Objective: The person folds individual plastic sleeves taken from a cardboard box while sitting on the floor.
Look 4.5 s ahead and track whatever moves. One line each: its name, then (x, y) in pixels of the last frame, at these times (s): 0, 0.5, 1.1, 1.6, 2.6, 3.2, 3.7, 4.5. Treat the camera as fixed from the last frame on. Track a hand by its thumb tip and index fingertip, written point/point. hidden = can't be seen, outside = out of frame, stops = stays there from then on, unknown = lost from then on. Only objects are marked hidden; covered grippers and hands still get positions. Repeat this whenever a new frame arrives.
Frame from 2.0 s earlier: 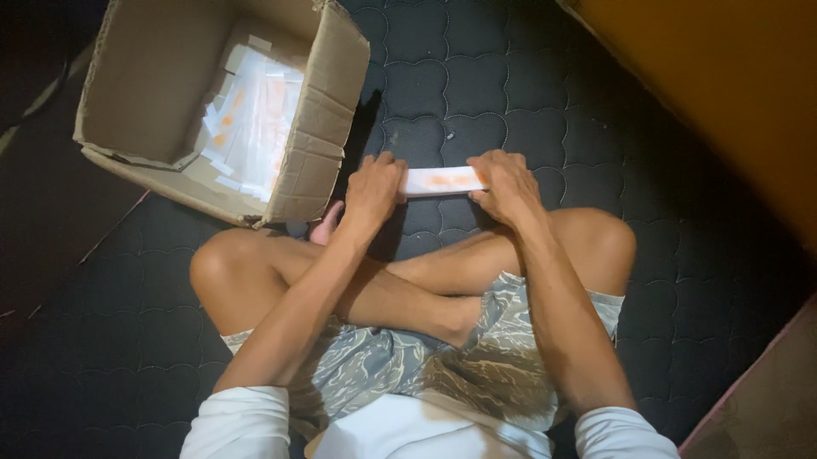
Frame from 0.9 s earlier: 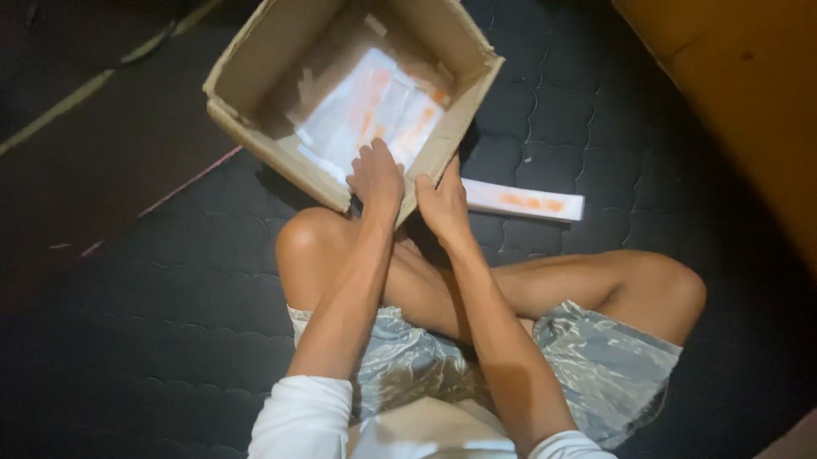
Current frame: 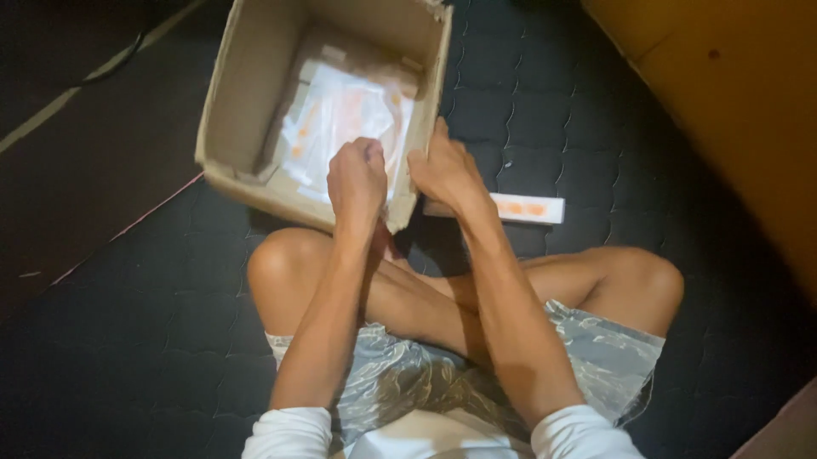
open cardboard box: (325, 108) (343, 103) stops
clear plastic sleeve with orange print: (380, 121) (417, 79) (530, 211) (535, 229) (545, 227) (533, 224) (479, 219) (538, 224)
left hand: (372, 151)/(379, 153) (403, 168)/(420, 143) (478, 215)/(506, 211) (496, 238)/(524, 218) (490, 222)/(497, 217) (485, 222)/(489, 216) (551, 236)/(549, 202) (482, 207)/(495, 202)
right hand: (414, 151)/(439, 124) (439, 162)/(464, 139) (604, 206)/(590, 195) (599, 230)/(595, 218) (615, 222)/(606, 209) (598, 212)/(587, 202) (562, 225)/(560, 214) (521, 209)/(522, 208)

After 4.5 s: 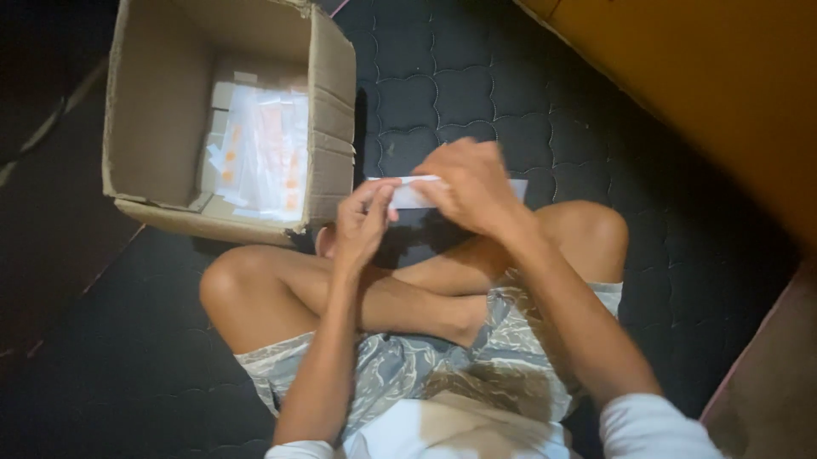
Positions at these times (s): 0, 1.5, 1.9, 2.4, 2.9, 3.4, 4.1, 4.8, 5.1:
clear plastic sleeve with orange print: (440, 193) (418, 193) (436, 197) (412, 185) (402, 197) (423, 184) (418, 187) (423, 175) (422, 166)
left hand: (387, 189)/(400, 182) (365, 189)/(380, 179) (388, 193)/(402, 185) (358, 185)/(372, 177) (461, 197)/(458, 170) (369, 183)/(379, 174) (363, 187)/(374, 180) (373, 173)/(378, 150) (438, 199)/(412, 140)
right hand: (414, 182)/(418, 181) (491, 185)/(479, 183) (421, 185)/(413, 186) (485, 175)/(476, 172) (475, 187)/(467, 181) (498, 179)/(490, 172) (481, 181)/(473, 179) (458, 181)/(461, 150) (441, 183)/(427, 186)

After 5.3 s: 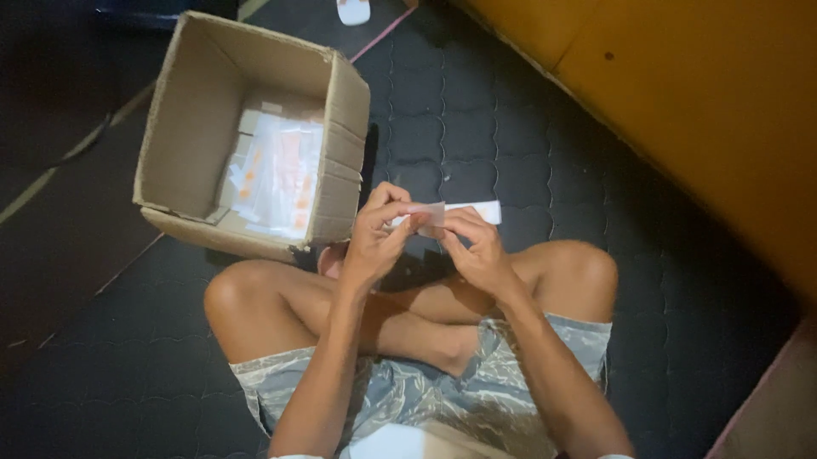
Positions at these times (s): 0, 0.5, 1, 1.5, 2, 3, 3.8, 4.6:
clear plastic sleeve with orange print: (426, 214) (437, 232) (463, 219) (438, 210) (444, 160) (431, 217) (442, 217) (440, 220)
left hand: (429, 218)/(432, 209) (439, 223)/(445, 215) (400, 232)/(407, 230) (377, 214)/(382, 211) (413, 222)/(413, 220) (419, 242)/(422, 205) (421, 234)/(423, 206) (328, 210)/(312, 198)
right hand: (441, 228)/(427, 231) (445, 208)/(438, 200) (475, 214)/(473, 196) (490, 197)/(487, 194) (450, 195)/(448, 182) (447, 213)/(438, 203) (464, 231)/(462, 210) (331, 210)/(354, 159)

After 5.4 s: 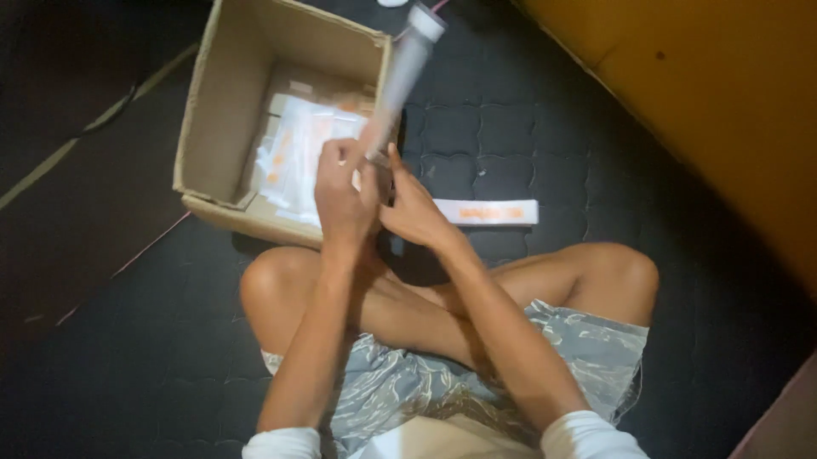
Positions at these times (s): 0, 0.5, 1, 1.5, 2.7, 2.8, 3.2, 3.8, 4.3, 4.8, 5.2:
open cardboard box: (287, 125) (322, 126) stops
clear plastic sleeve with orange print: (400, 83) (501, 205) (500, 233) (504, 202) (488, 201) (490, 194) (473, 211) (485, 203) (478, 212) (479, 190) (469, 235)
left hand: (363, 163)/(375, 144) (477, 235)/(475, 190) (511, 225)/(515, 232) (429, 202)/(439, 198) (411, 202)/(403, 177) (419, 213)/(402, 178) (482, 204)/(471, 172) (421, 199)/(421, 184) (433, 196)/(444, 193) (423, 194)/(433, 184) (465, 253)/(477, 235)
right hand: (369, 206)/(396, 147) (552, 189)/(543, 177) (523, 215)/(511, 207) (565, 193)/(556, 182) (546, 203)/(538, 196) (553, 202)/(545, 196) (530, 215)/(522, 208) (541, 212)/(538, 198) (484, 213)/(476, 218) (523, 210)/(519, 200) (552, 173)/(552, 162)

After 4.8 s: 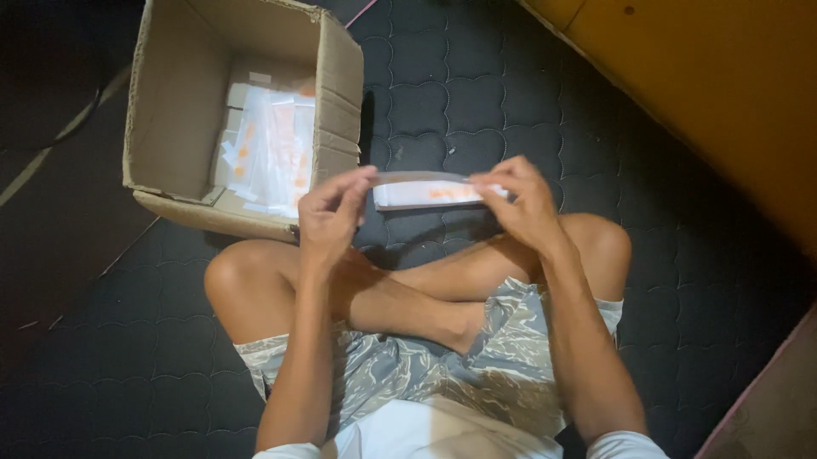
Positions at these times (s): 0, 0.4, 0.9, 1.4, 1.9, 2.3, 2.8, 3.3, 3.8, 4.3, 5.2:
open cardboard box: (244, 119) (244, 119) (244, 119) (244, 119) (244, 119) (244, 119) (244, 119) (244, 119) (244, 119) (244, 119) (221, 120)
clear plastic sleeve with orange print: (428, 176) (416, 223) (465, 186) (438, 212) (433, 228) (458, 199) (470, 204) (451, 189) (449, 189) (454, 191) (438, 195)
left hand: (364, 183)/(374, 172) (414, 241)/(423, 222) (390, 244)/(425, 233) (439, 218)/(435, 212) (433, 207)/(443, 212) (395, 214)/(404, 207) (394, 205)/(401, 202) (375, 185)/(382, 182) (390, 182)/(391, 183) (415, 211)/(422, 172) (323, 187)/(303, 178)
right hand: (478, 194)/(474, 184) (507, 154)/(510, 142) (457, 184)/(451, 194) (434, 226)/(427, 217) (439, 200)/(428, 184) (529, 167)/(518, 156) (465, 189)/(451, 183) (511, 175)/(499, 174) (512, 181)/(510, 175) (482, 212)/(481, 169) (316, 191)/(347, 140)

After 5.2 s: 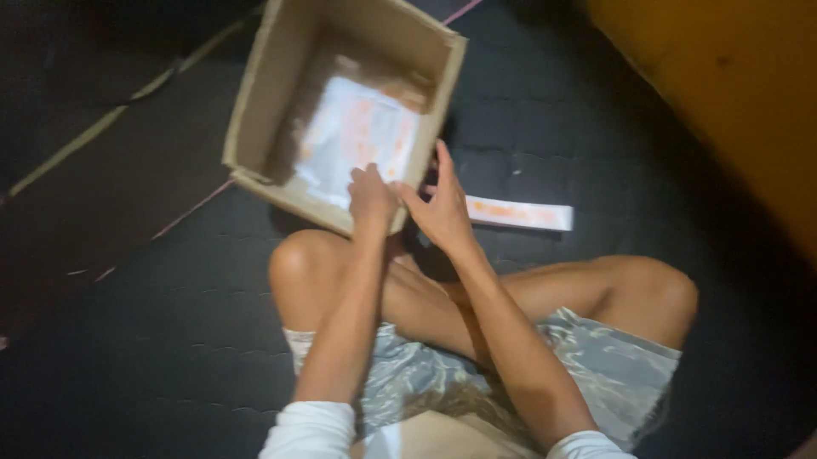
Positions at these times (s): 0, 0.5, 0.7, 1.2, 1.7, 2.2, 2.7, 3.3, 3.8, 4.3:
clear plastic sleeve with orange print: hidden (365, 138) (384, 83) (540, 209) (538, 215) (536, 253) (545, 212) (575, 226) (546, 219) (527, 216)
left hand: (392, 186)/(374, 174) (375, 173)/(376, 178) (369, 141)/(371, 126) (478, 219)/(492, 201) (474, 236)/(500, 222) (562, 233)/(564, 248) (484, 211)/(490, 214) (511, 219)/(517, 216) (474, 212)/(479, 207) (509, 207)/(515, 199)
right hand: (405, 190)/(442, 145) (402, 184)/(437, 137) (404, 186)/(436, 135) (607, 195)/(586, 184) (607, 217)/(601, 203) (547, 230)/(554, 223) (601, 207)/(609, 203) (530, 238)/(535, 205) (600, 212)/(591, 194) (585, 215)/(574, 207)

